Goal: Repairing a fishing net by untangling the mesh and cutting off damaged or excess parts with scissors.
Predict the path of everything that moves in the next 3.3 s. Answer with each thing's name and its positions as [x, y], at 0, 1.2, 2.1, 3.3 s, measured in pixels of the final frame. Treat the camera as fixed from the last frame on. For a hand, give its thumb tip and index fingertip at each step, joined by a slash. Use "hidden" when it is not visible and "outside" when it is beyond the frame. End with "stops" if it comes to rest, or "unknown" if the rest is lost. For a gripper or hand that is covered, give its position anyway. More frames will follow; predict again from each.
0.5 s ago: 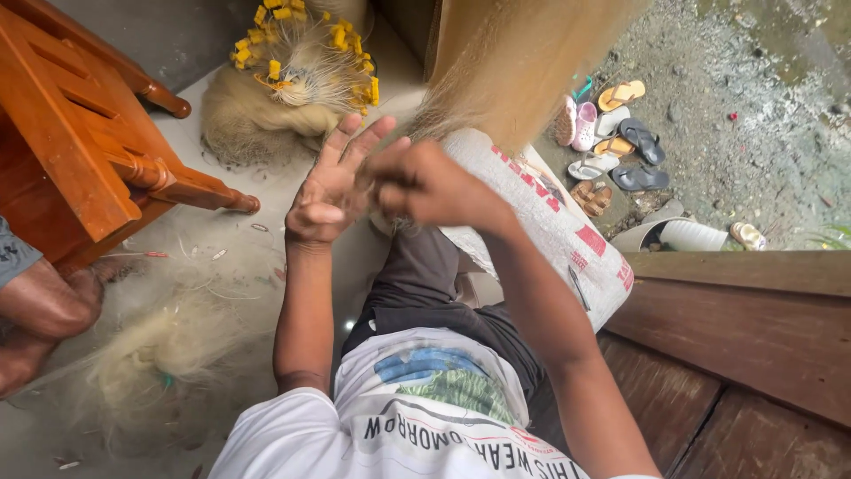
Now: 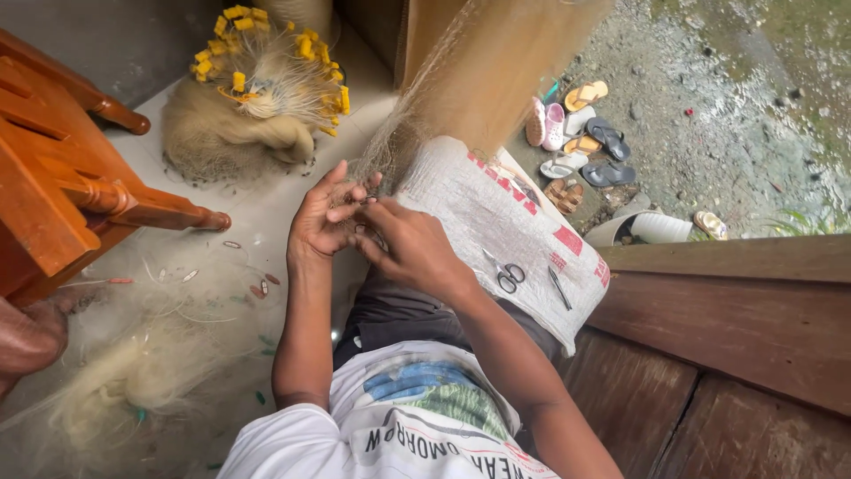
golden fine-mesh fishing net: [472, 80] [503, 66] outside outside
left hand: [340, 161]/[369, 185] [421, 123]/[457, 184] [434, 5]/[442, 7] outside
right hand: [356, 238]/[362, 223] [470, 164]/[464, 144] [449, 118]/[440, 105] outside

